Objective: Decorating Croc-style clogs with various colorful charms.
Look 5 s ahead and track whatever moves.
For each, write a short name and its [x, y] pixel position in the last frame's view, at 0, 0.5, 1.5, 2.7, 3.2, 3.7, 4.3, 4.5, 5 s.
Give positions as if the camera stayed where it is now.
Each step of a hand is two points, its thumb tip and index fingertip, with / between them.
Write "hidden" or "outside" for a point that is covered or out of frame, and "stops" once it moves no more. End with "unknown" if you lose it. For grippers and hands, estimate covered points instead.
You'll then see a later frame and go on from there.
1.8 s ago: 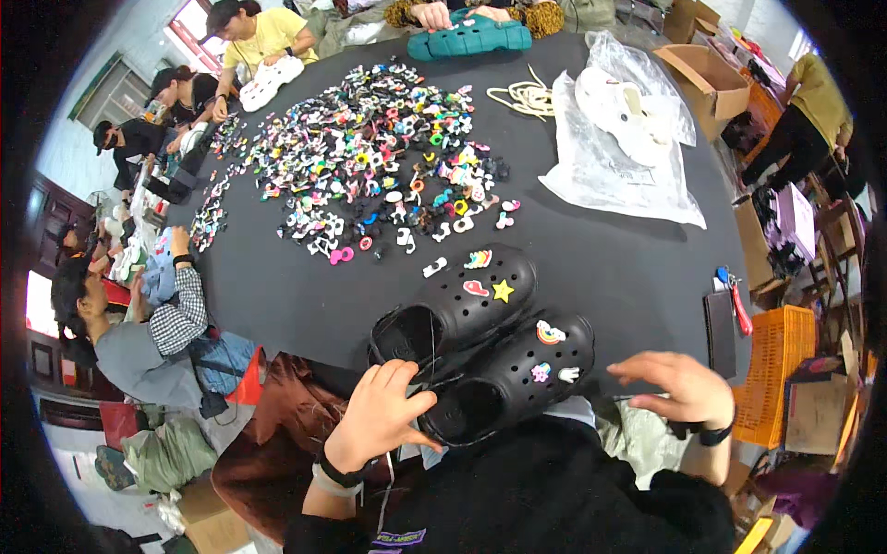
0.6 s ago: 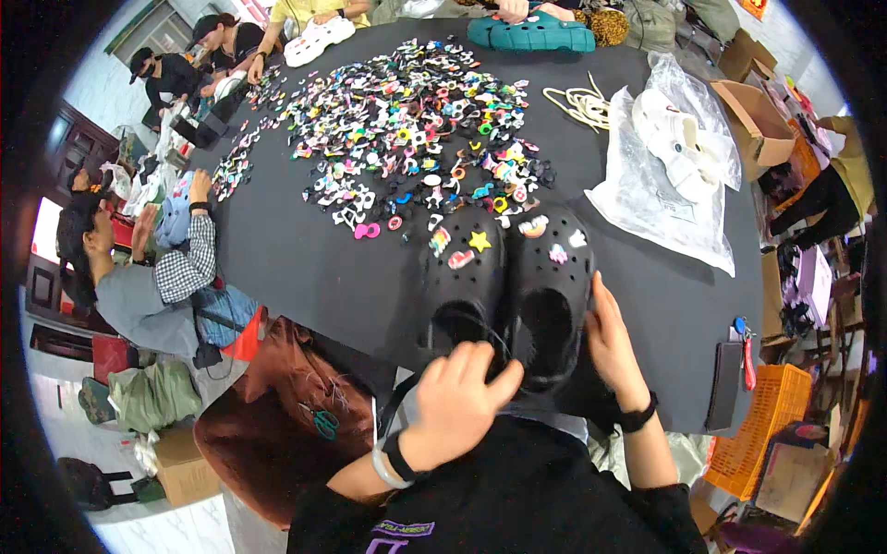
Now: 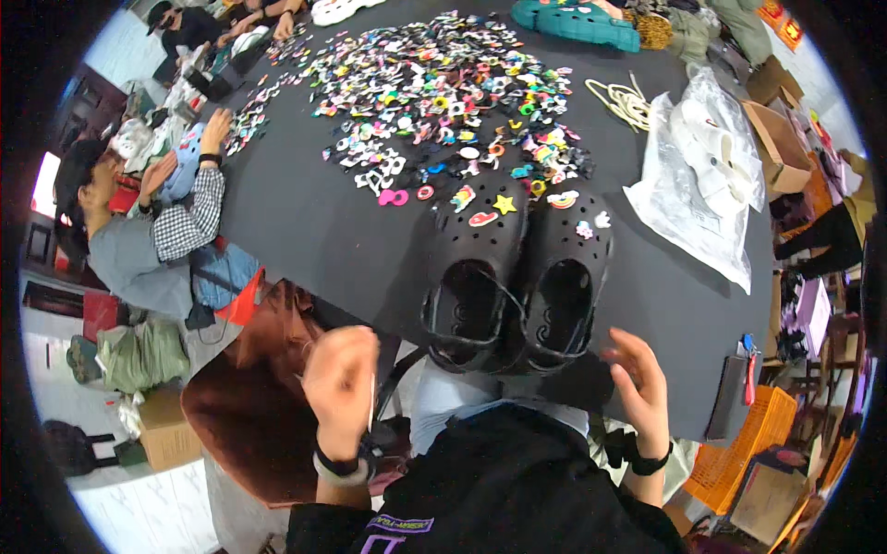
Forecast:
teal-handled scissors: [323, 392] [320, 389] [319, 404] [433, 447] [427, 440] [429, 438] [418, 433] [357, 413] [306, 401]
thin clear plastic tie: [492, 288] [492, 288] [468, 357] [452, 372] [450, 383] [450, 383] [528, 334] [489, 382] [466, 398]
left hand: [365, 352]/[367, 346] [339, 398]/[336, 397] [324, 405]/[327, 410] [416, 476]/[424, 449] [416, 471]/[425, 436] [418, 466]/[422, 433] [403, 451]/[407, 431] [362, 411]/[362, 413] [318, 401]/[310, 410]
right hand: [612, 370]/[614, 337] [518, 391]/[504, 360] [503, 408]/[504, 399] [500, 406]/[501, 400] [485, 420]/[485, 414] [487, 420]/[485, 413] [485, 427]/[485, 421] [477, 461]/[472, 456] [450, 485]/[442, 480]

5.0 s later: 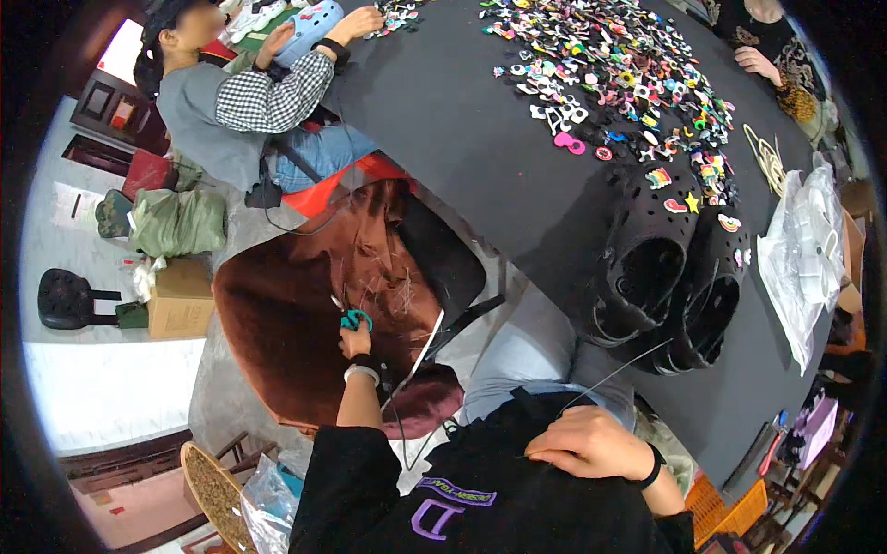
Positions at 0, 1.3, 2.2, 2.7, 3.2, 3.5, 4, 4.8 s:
black clog with yellow star charm: [646, 253] [646, 253] [646, 253] [646, 253] [646, 253] [646, 253] [646, 253] [636, 272]
black clog with rainbow and bunny charms: [711, 288] [711, 288] [711, 288] [711, 288] [711, 288] [711, 288] [711, 288] [694, 308]
teal-handled scissors: [351, 316] [380, 330] [376, 333] [376, 333] [367, 327] [345, 321] [359, 319] [394, 315]
thin clear plastic tie: [613, 374] [680, 319] hidden hidden hidden hidden hidden hidden
left hand: [363, 320]/[349, 327] [375, 329]/[370, 320] [436, 331]/[446, 315] [356, 304]/[338, 310] [380, 336]/[352, 327] [358, 330]/[331, 321] [395, 282]/[375, 260] [571, 383]/[568, 340]
right hand: [537, 461]/[531, 453] [695, 338]/[700, 326] [548, 407]/[545, 380] [597, 402]/[598, 375] [596, 400]/[596, 373] [600, 397]/[602, 370] [691, 398]/[713, 370] [654, 409]/[676, 394]

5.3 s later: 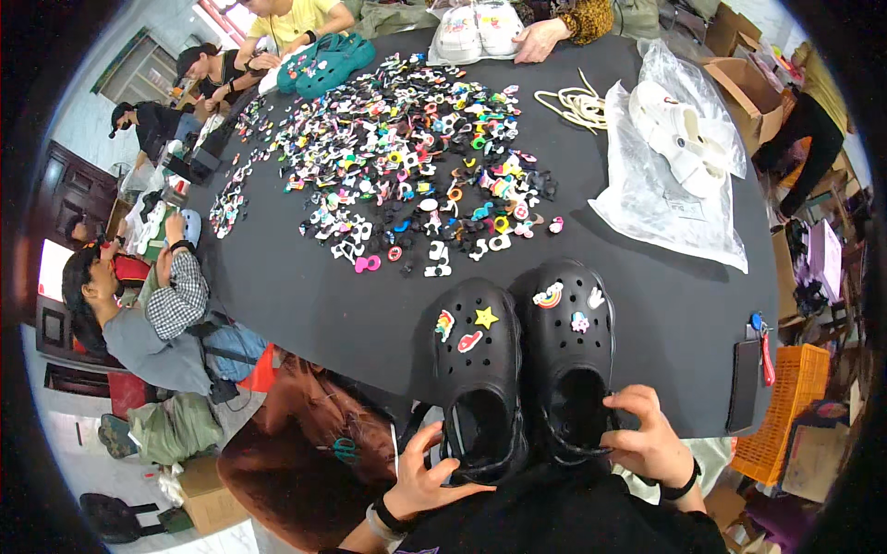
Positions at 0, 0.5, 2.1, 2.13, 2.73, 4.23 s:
black clog with yellow star charm: [478, 377] [487, 369] [489, 351] stops
black clog with rainbow and bunny charms: [574, 360] [580, 343] stops
small pink and white charm: [556, 224] [556, 224] [522, 224] [521, 224] [569, 261] [600, 315]
left hand: [489, 484]/[458, 457] [498, 471]/[480, 442] [479, 463]/[476, 422] [478, 464]/[476, 423] [477, 475]/[476, 445] [542, 435]/[562, 409]
right hand: [609, 452]/[606, 443] [621, 439]/[624, 416] [543, 237]/[532, 219] [537, 240]/[528, 223] [590, 272]/[589, 264] [613, 334]/[610, 323]

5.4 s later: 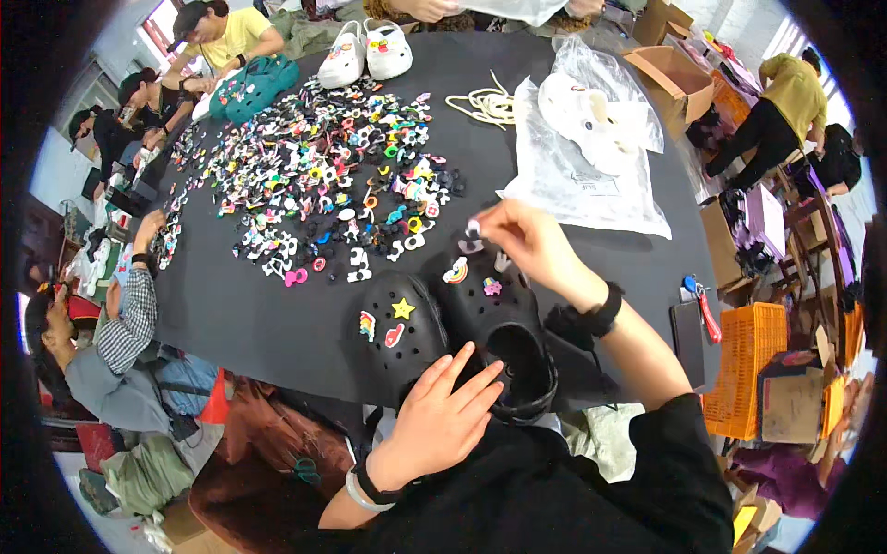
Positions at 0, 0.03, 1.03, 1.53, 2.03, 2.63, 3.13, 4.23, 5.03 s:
small pink and white charm: [474, 227] [471, 215] [516, 292] [517, 299] stops
right hand: [489, 240]/[488, 235] [485, 225]/[485, 221] [530, 301]/[531, 291] [544, 311]/[526, 300] [531, 313]/[527, 296] [530, 301]/[528, 289] [529, 304]/[524, 295] [524, 305]/[525, 295] [527, 345]/[523, 306]

